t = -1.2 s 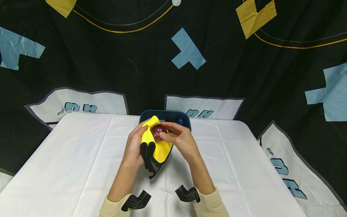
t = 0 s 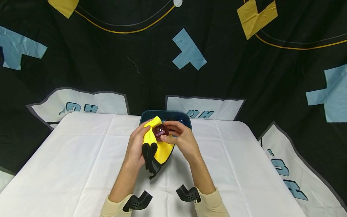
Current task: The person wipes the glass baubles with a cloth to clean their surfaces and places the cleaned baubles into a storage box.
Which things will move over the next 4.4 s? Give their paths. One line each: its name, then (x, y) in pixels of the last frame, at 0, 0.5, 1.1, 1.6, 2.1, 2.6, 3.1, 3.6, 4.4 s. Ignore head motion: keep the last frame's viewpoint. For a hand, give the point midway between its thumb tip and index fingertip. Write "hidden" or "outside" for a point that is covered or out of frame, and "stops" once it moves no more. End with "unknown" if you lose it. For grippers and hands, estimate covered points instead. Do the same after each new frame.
yellow and dark grey cloth: (156, 147) (156, 148) (155, 147) (157, 148) (155, 147) (155, 148) (153, 146) (146, 141) (145, 139)
purple glass bauble: (160, 132) (160, 133) (159, 133) (161, 134) (159, 133) (160, 133) (159, 131) (173, 118) (178, 123)
left hand: (152, 123) (152, 123) (151, 123) (152, 124) (150, 123) (152, 123) (149, 121) (137, 119) (135, 117)
right hand: (163, 130) (163, 132) (162, 129) (163, 133) (161, 129) (163, 133) (161, 129) (175, 115) (178, 121)

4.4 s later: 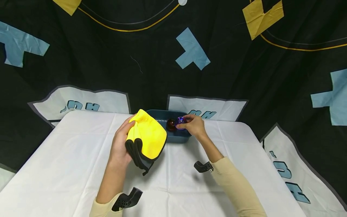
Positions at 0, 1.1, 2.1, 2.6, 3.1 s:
yellow and dark grey cloth: (147, 139) (145, 140) (109, 139) (108, 140) (114, 153)
purple glass bauble: (180, 123) (178, 129) stops
left hand: (137, 117) (136, 118) (102, 117) (108, 122) (137, 144)
right hand: (181, 122) (178, 130) (187, 124) (194, 125) (198, 129)

